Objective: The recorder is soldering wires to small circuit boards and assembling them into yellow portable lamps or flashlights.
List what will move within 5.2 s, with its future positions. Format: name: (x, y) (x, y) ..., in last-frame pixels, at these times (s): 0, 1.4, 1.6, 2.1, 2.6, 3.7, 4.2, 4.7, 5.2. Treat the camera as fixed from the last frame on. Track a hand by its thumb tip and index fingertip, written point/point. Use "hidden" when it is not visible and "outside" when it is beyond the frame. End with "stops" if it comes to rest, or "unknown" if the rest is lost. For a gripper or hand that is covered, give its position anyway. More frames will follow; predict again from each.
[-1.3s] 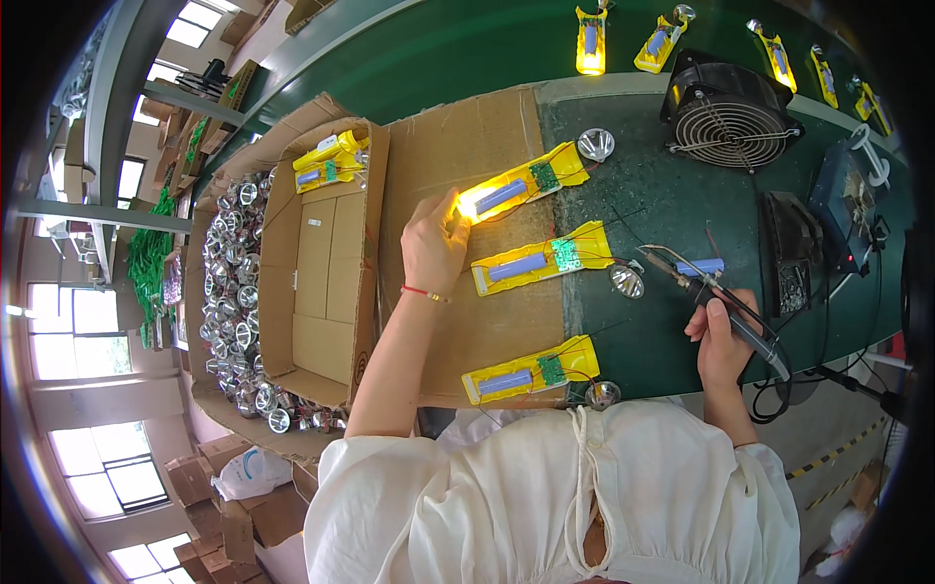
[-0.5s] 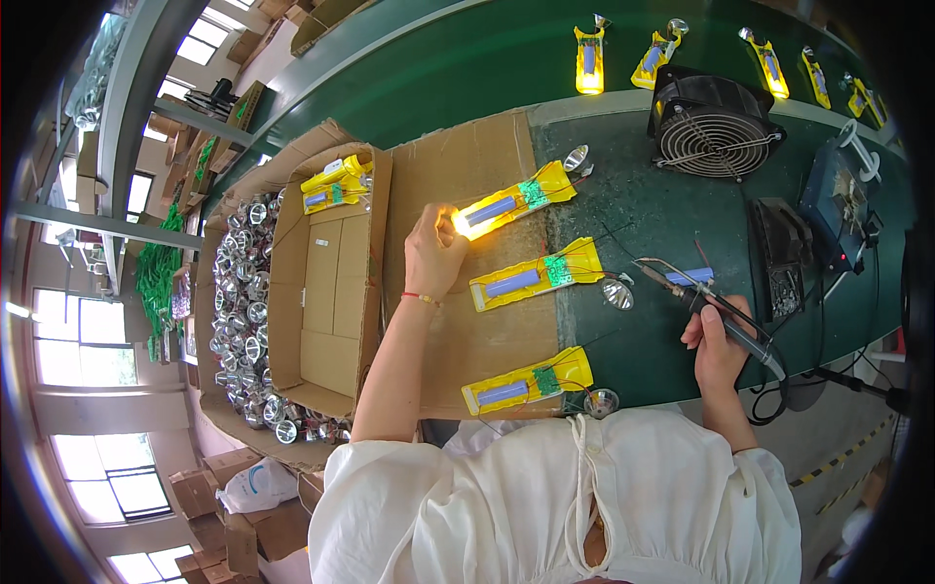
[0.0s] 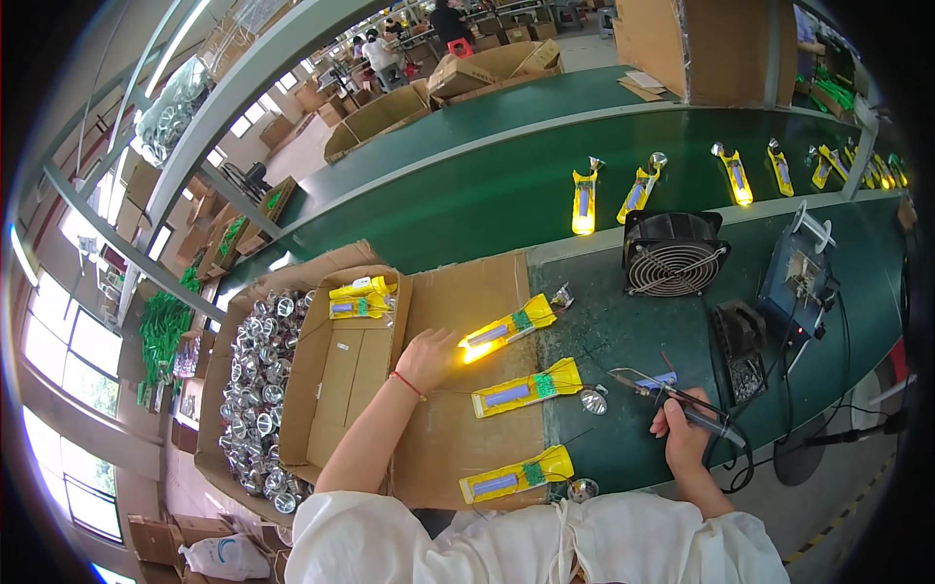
soldering iron with solder feeder: (692, 410) hidden (681, 402) (686, 402) (684, 409) (635, 418) (620, 417) stops
yellow flashlight assembly: (507, 330) (504, 329) (505, 330) (500, 272) (486, 213) (483, 247) stops
left hand: (453, 349)/(455, 348) (459, 335)/(466, 318) (452, 339)/(459, 313) (473, 303)/(470, 274) (477, 241)/(461, 214) (527, 383)/(526, 378) (530, 394)/(526, 390) (523, 393)/(524, 387) (522, 392)/(524, 385)

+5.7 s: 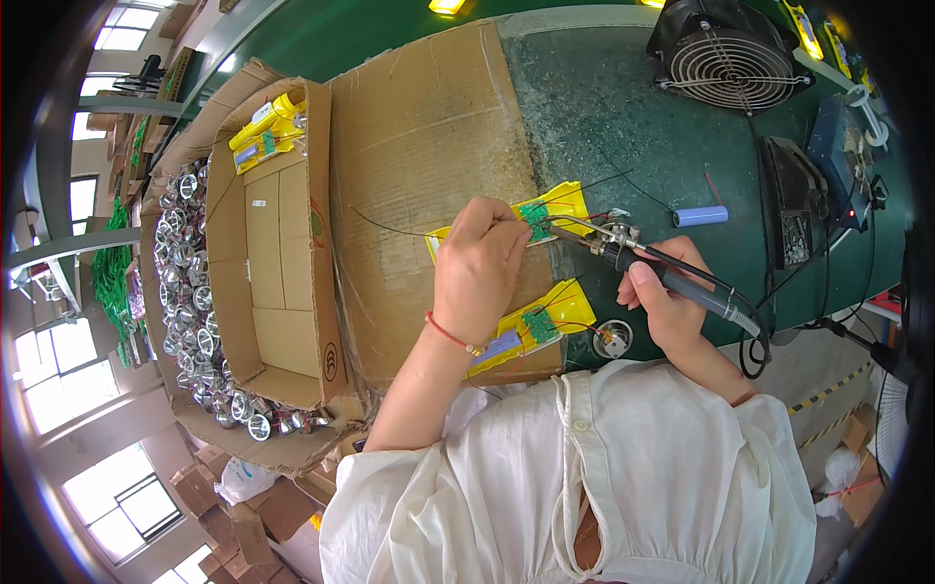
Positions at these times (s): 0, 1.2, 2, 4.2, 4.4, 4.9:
soldering iron with solder feeder: (654, 270) (677, 274) (671, 276) (710, 252) (715, 253) (713, 288)
yellow flashlight assembly: (514, 223) (514, 223) (514, 223) (386, 12) (407, 22) (407, 22)
yellow flashlight assembly: (523, 331) (523, 331) (523, 331) (523, 331) (523, 331) (518, 260)
left hand: (522, 231)/(522, 224) (518, 231)/(521, 222) (515, 234)/(517, 225) (392, 52)/(363, 28) (434, 109)/(411, 69) (487, 283)/(505, 237)
right hand: (634, 262)/(642, 255) (667, 265)/(670, 255) (654, 268)/(660, 259) (701, 241)/(705, 239) (705, 244)/(708, 239) (709, 285)/(710, 272)

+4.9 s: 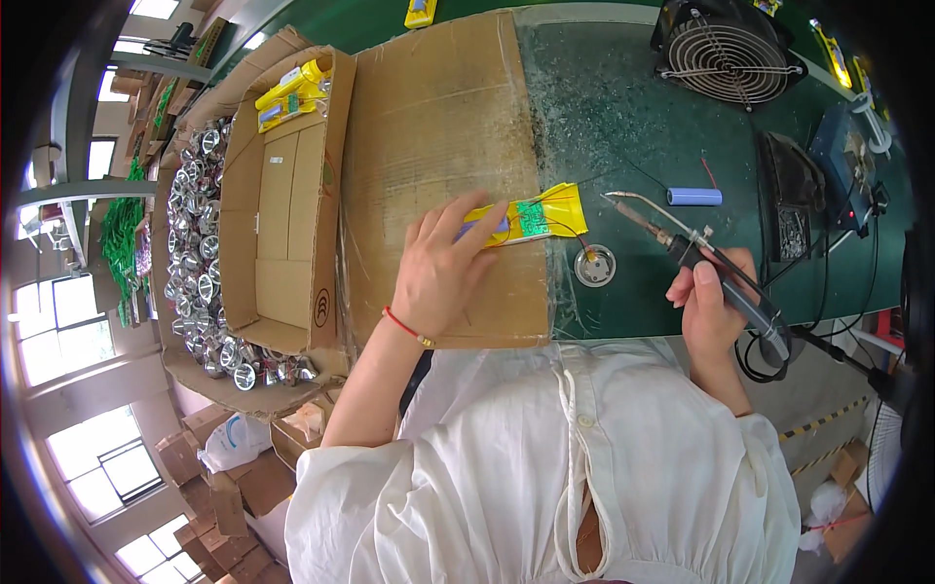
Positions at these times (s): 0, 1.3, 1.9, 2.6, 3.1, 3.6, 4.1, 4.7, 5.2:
soldering iron with solder feeder: (704, 267) (644, 282) (668, 284) (680, 287) (667, 287) (652, 283) (651, 281) (654, 281) (680, 271)
yellow flashlight assembly: (513, 220) (511, 225) (509, 227) (509, 227) (509, 227) (509, 227) (509, 227) (509, 227) (505, 238)
left hand: (483, 247)/(503, 202) (518, 235)/(515, 231) (517, 232)/(515, 230) (454, 290)/(460, 279) (494, 256)/(489, 251) (520, 241)/(518, 238) (520, 242)/(518, 241) (520, 242)/(518, 239) (461, 263)/(464, 223)
right hand: (699, 263)/(701, 252) (620, 273)/(629, 265) (652, 275)/(662, 265) (668, 277)/(674, 266) (649, 278)/(657, 267) (636, 276)/(644, 268) (630, 273)/(638, 267) (639, 270)/(644, 264) (651, 255)/(657, 252)

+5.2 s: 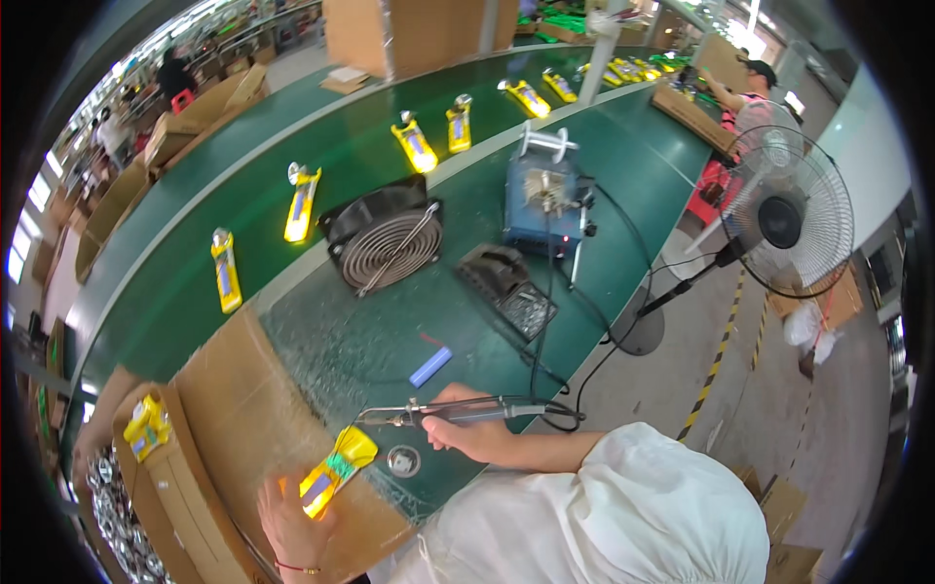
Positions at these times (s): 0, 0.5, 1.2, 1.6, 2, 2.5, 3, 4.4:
soldering iron with solder feeder: (456, 412) (446, 391) (447, 383) (451, 369) (455, 372) (452, 375) (453, 367) (424, 419)
yellow flashlight assembly: (333, 473) (168, 311) (194, 304) stops
yellow flashlight assembly: (140, 420) (140, 420) (140, 420) (140, 420) (140, 420) (143, 411) (206, 432) (310, 442)
yellow flashlight assembly: (150, 439) (150, 439) (150, 439) (150, 439) (150, 439) (151, 427) (224, 454) (354, 499)
left hand: (321, 504)/(302, 477) (183, 339)/(165, 340) (122, 350)/(104, 330) (153, 490)/(117, 441) (160, 437)/(139, 396) (155, 430)/(143, 408) (224, 447)/(209, 425) (317, 443)/(311, 437)
right hand: (426, 420)/(431, 414) (417, 397)/(419, 392) (428, 388)/(429, 379) (444, 368)/(444, 361) (446, 372)/(451, 366) (441, 375)/(442, 367) (445, 363)/(446, 363) (392, 427)/(398, 416)

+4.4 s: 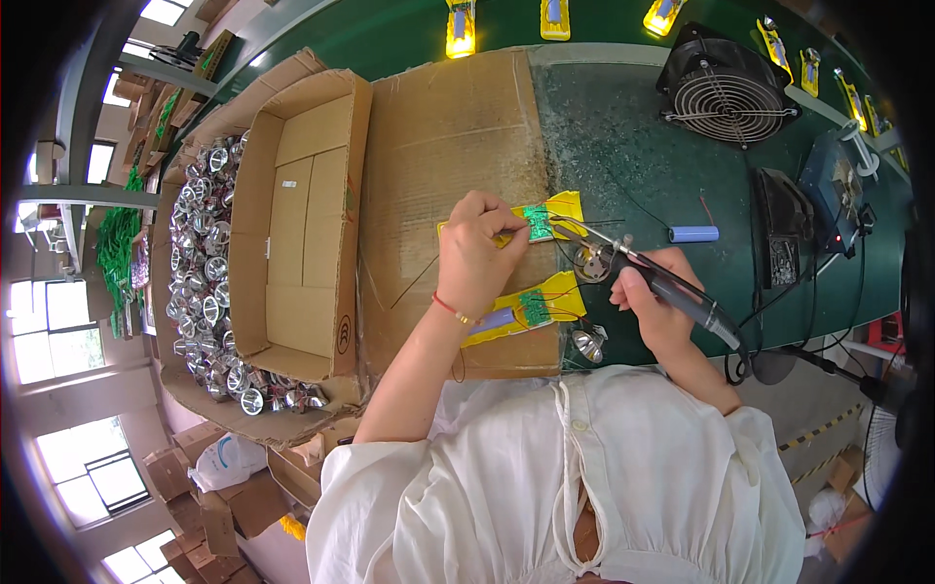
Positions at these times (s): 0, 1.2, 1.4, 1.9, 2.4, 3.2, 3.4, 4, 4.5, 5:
soldering iron with solder feeder: (660, 285) (674, 285) (656, 282) (673, 286) (653, 283) (676, 276) (690, 309) (764, 326) (702, 309) (706, 307)
yellow flashlight assembly: (516, 225) (515, 224) (515, 224) (515, 224) (515, 224) (515, 224) (515, 224) (494, 223) (409, 28) (441, 36)
left hand: (520, 230)/(519, 221) (522, 231)/(518, 217) (471, 290)/(462, 284) (491, 229)/(492, 214) (519, 236)/(517, 231) (521, 236)/(519, 231) (513, 238)/(511, 236) (457, 252)/(460, 215) (403, 53)/(389, 46) (480, 94)/(466, 81)
right hand: (625, 269)/(635, 262) (662, 274)/(667, 265) (639, 277)/(638, 257) (652, 278)/(655, 260) (626, 273)/(633, 264) (656, 265)/(661, 258) (663, 288)/(668, 281) (762, 309)/(774, 307) (694, 302)/(703, 291) (697, 297)/(707, 286)

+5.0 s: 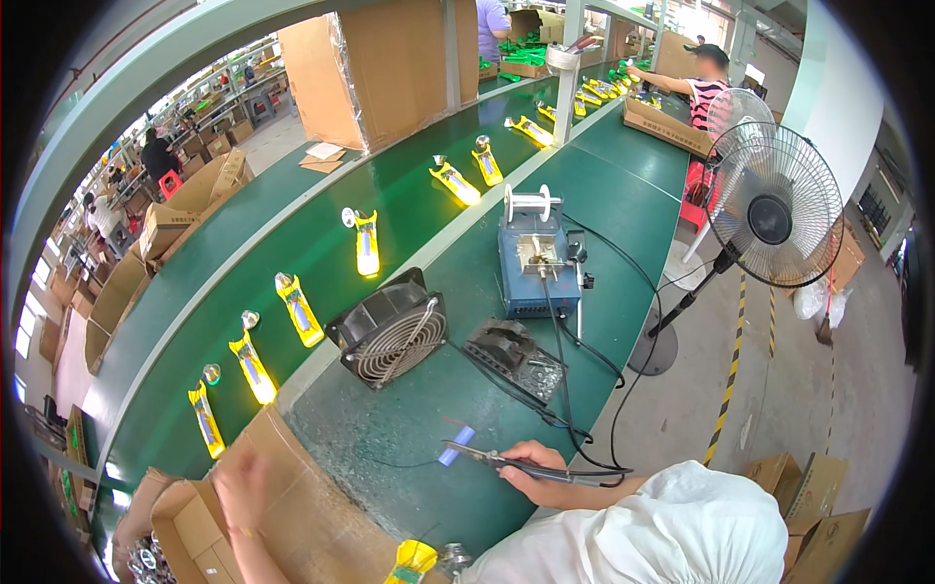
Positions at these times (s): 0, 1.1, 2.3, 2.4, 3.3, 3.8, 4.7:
soldering iron with solder feeder: (517, 466) (502, 514) (480, 537) (481, 536) (499, 525) (491, 534) (483, 533)
yellow flashlight assembly: (408, 569) (382, 570) stops
left hand: (268, 463)/(255, 456) (391, 574)/(376, 565) (390, 566)/(386, 564) (391, 567)/(385, 563) outside (377, 581)/(369, 575) (394, 572)/(390, 571)
right hand: (504, 469)/(504, 454) (500, 521)/(492, 504) (460, 546)/(462, 536) (460, 545)/(463, 536) (481, 533)/(483, 520) (474, 541)/(475, 529) (465, 542)/(467, 531)

